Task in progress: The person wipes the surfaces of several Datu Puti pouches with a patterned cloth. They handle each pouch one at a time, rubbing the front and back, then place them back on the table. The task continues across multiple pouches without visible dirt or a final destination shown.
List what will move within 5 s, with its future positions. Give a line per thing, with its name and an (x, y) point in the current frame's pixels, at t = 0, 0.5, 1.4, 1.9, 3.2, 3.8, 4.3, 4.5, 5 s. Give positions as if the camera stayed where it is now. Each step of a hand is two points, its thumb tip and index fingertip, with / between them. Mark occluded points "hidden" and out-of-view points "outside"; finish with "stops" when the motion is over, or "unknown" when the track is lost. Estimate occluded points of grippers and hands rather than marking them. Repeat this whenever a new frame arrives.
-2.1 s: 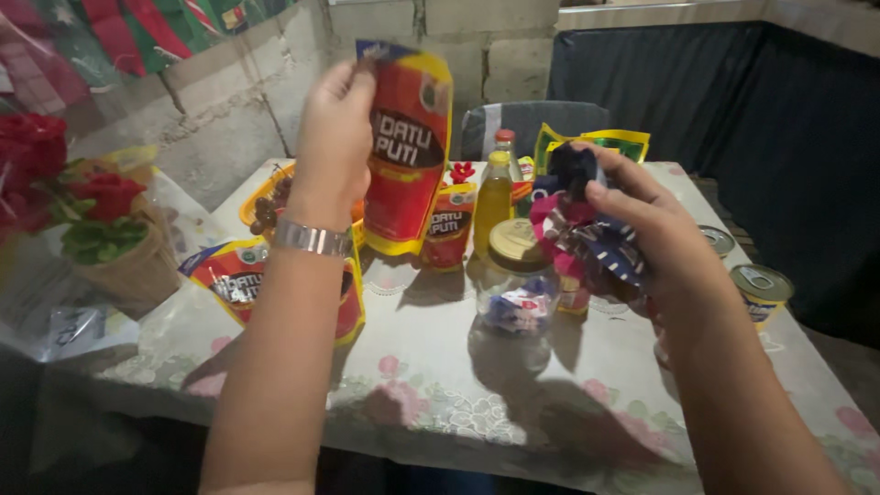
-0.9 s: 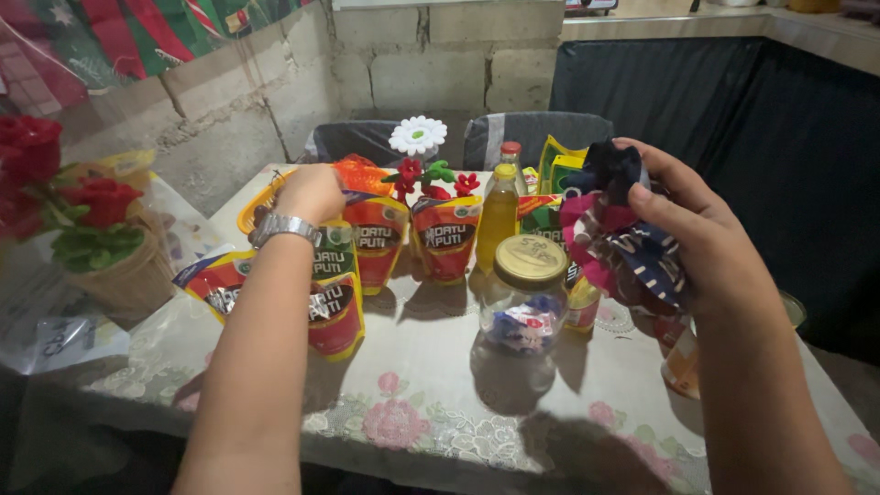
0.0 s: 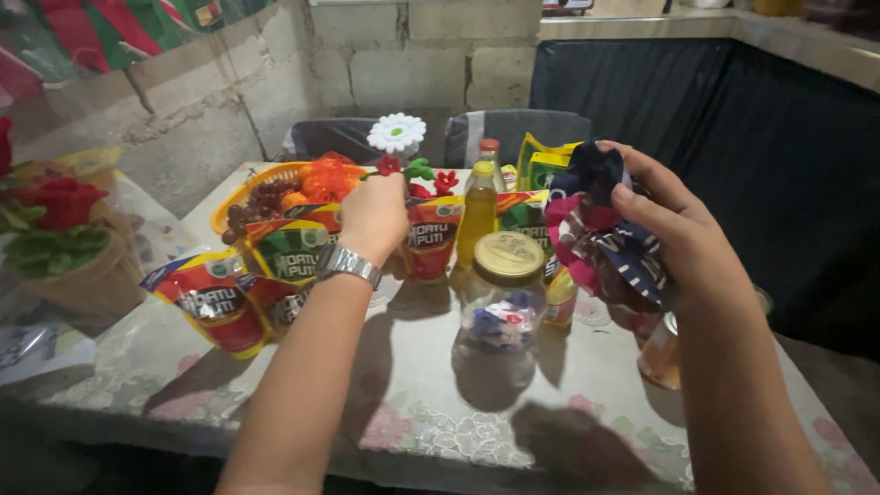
red Datu Puti pouch: (430, 238) (432, 243) (430, 200) (540, 193) (563, 241) (572, 254) (566, 239) (569, 247) (569, 233)
patterned cloth: (605, 231) (617, 244) (608, 254) (642, 231) (561, 150) (561, 156) (590, 239) (581, 173) (568, 253)
left hand: (400, 202)/(397, 195) (443, 211)/(435, 198) (378, 164)/(401, 158) (483, 143)/(521, 138) (510, 176)/(549, 177) (517, 175)/(557, 177) stops
right hand: (617, 193)/(604, 151) (632, 204)/(618, 166) (624, 215)/(605, 177) (661, 205)/(672, 130) (564, 166)/(554, 136) (551, 183)/(549, 144) (585, 254)/(574, 220) (572, 197)/(569, 161) (562, 294)/(550, 245)

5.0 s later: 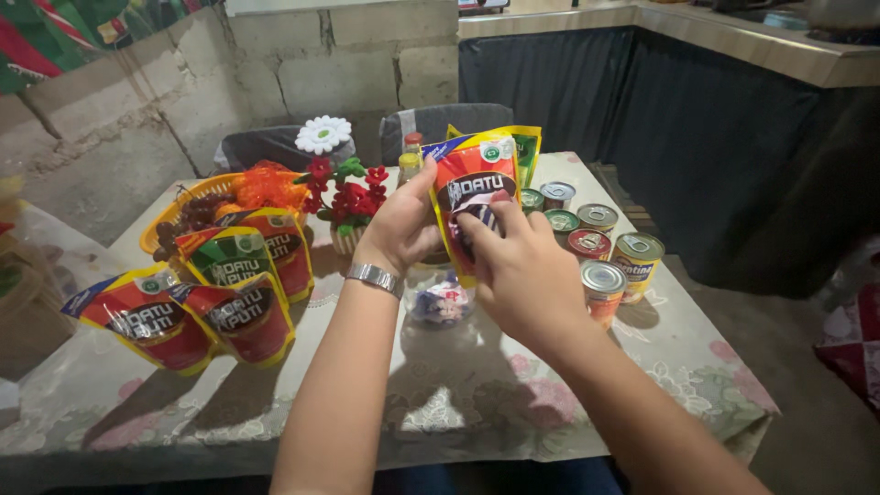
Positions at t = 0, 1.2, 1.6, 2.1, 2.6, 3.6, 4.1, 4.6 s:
red Datu Puti pouch: (476, 203) (471, 230) (482, 200) (469, 225) (477, 211) (475, 209) (475, 210) (486, 206)
patterned cloth: (480, 223) (450, 135) (468, 232) (456, 136) (514, 208) (522, 232) (505, 149) (541, 148)
right hand: (478, 260)/(463, 217) (443, 166)/(441, 142) (465, 273)/(455, 241) (446, 165)/(446, 141) (502, 228)/(505, 194) (511, 253)/(509, 219) (489, 177)/(490, 148) (542, 89)/(545, 64)

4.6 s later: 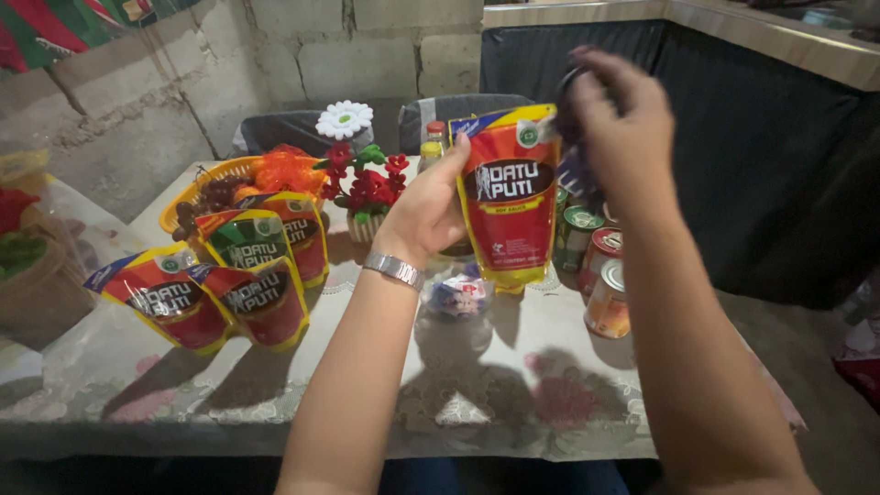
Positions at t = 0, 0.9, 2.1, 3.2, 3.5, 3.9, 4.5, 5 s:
red Datu Puti pouch: (510, 197) (505, 196) (498, 183) (495, 152) (493, 180) (491, 192) (471, 206) (472, 217)
patterned cloth: (572, 138) (517, 265) (631, 228) (561, 298) (552, 310) (518, 316) (539, 312) (592, 320)
left hand: (464, 133)/(508, 138) (463, 142)/(498, 146) (444, 140)/(480, 136) (435, 102)/(481, 91) (449, 115)/(500, 102) (434, 115)/(502, 126) (431, 134)/(496, 132) (442, 140)/(506, 150)
right hand: (578, 75)/(581, 48) (523, 302)/(513, 265) (687, 219)/(677, 196) (564, 246)/(534, 237) (555, 247)/(503, 250) (527, 266)/(534, 228) (522, 292)/(521, 236) (563, 340)/(511, 209)

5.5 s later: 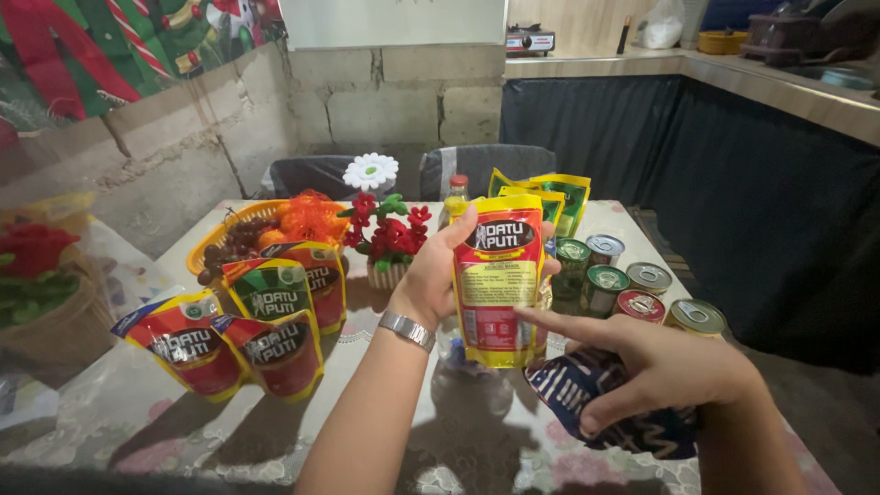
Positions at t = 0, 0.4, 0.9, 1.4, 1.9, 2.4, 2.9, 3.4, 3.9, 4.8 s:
red Datu Puti pouch: (498, 282) (500, 284) (501, 288) (500, 284) (501, 285) (501, 287) (510, 245) (503, 285) (469, 340) (342, 323)
patterned cloth: (605, 401) (601, 366) (591, 365) (583, 381) (590, 381) (612, 345) (454, 267) (596, 236) (525, 281) (360, 278)
left hand: (470, 202)/(536, 213) (473, 204)/(540, 216) (472, 205)/(540, 218) (471, 202)/(542, 217) (471, 205)/(542, 216) (473, 207)/(533, 219) (445, 215)/(487, 206) (465, 206)/(519, 214) (459, 240)/(497, 240) (296, 277)/(303, 264)
right hand: (584, 432)/(510, 303) (581, 390)/(510, 275) (580, 389)/(503, 269) (563, 405)/(488, 271) (574, 403)/(505, 276) (589, 363)/(534, 248) (456, 273)/(442, 221) (590, 207)/(598, 162) (512, 286)/(480, 277) (326, 286)/(323, 266)

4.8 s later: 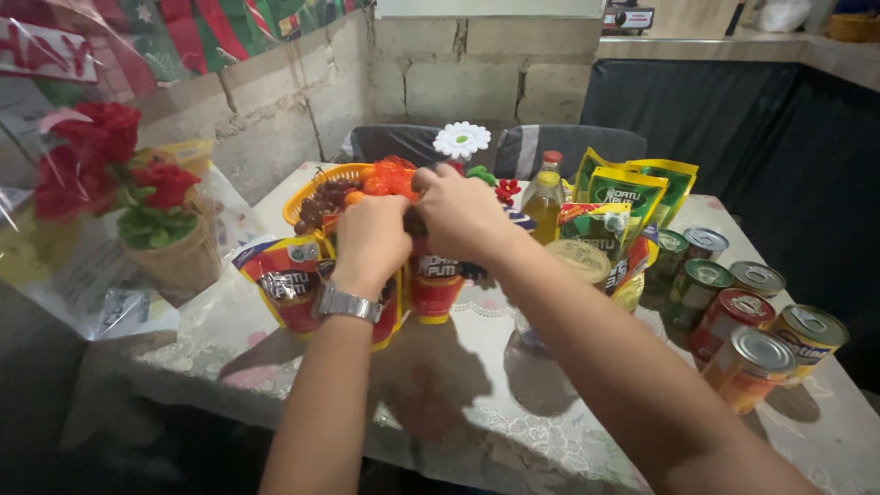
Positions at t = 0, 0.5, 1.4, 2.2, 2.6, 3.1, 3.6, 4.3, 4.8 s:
patterned cloth: (461, 234) (584, 151) (814, 187) (812, 188) (797, 179) (791, 183) (830, 169) (704, 220) (709, 212)
glass jar with gold lid: (567, 292) (567, 292) (669, 327) (711, 307) (698, 307) stops
green Datu Puti pouch: (594, 228) (594, 228) (594, 228) (594, 228) (594, 228) (593, 247) (585, 245) (587, 245) (573, 192)
left hand: (399, 227)/(406, 215) (440, 209)/(438, 183) (672, 351)/(668, 265) (733, 334)/(734, 233) (579, 199)/(563, 185) (577, 226)/(559, 210) (584, 229)/(589, 227) (584, 226)/(598, 221) (546, 150)/(573, 156)
right hand: (428, 238)/(427, 219) (552, 143)/(555, 85) (810, 146)/(827, 103) (813, 146)/(820, 106) (818, 139)/(818, 101) (857, 109)/(824, 98) outside/(845, 114) (739, 169)/(724, 173) (745, 175)/(723, 169)

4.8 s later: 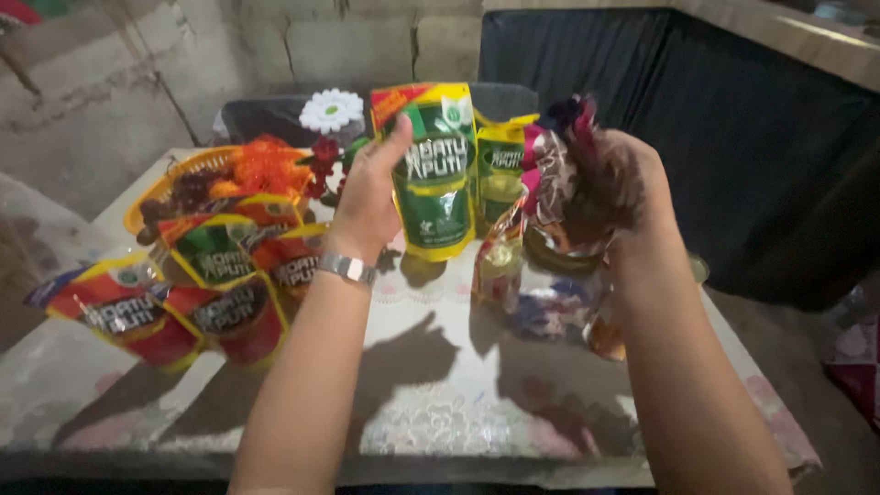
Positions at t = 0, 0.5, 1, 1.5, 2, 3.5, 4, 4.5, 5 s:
patterned cloth: (577, 172) (444, 188) (441, 149) (437, 235) (436, 160) (404, 227) (465, 137) (392, 225) (500, 114)
green Datu Puti pouch: (430, 169) (434, 170) (434, 233) (436, 185) (427, 239) (431, 179) (421, 233) (434, 203) (411, 232)
left hand: (400, 122)/(433, 127) (392, 112)/(432, 122) (399, 135)/(448, 127) (385, 130)/(443, 148) (396, 147)/(443, 143) (384, 136)/(418, 139) (393, 147)/(427, 148) (389, 149)/(421, 163) (372, 150)/(413, 147)
right hand: (604, 132)/(585, 128) (417, 219)/(414, 167) (450, 110)/(449, 76) (412, 250)/(387, 204) (441, 138)/(433, 93) (404, 226)/(400, 179) (469, 119)/(469, 87) (402, 226)/(382, 190) (509, 82)/(508, 56)

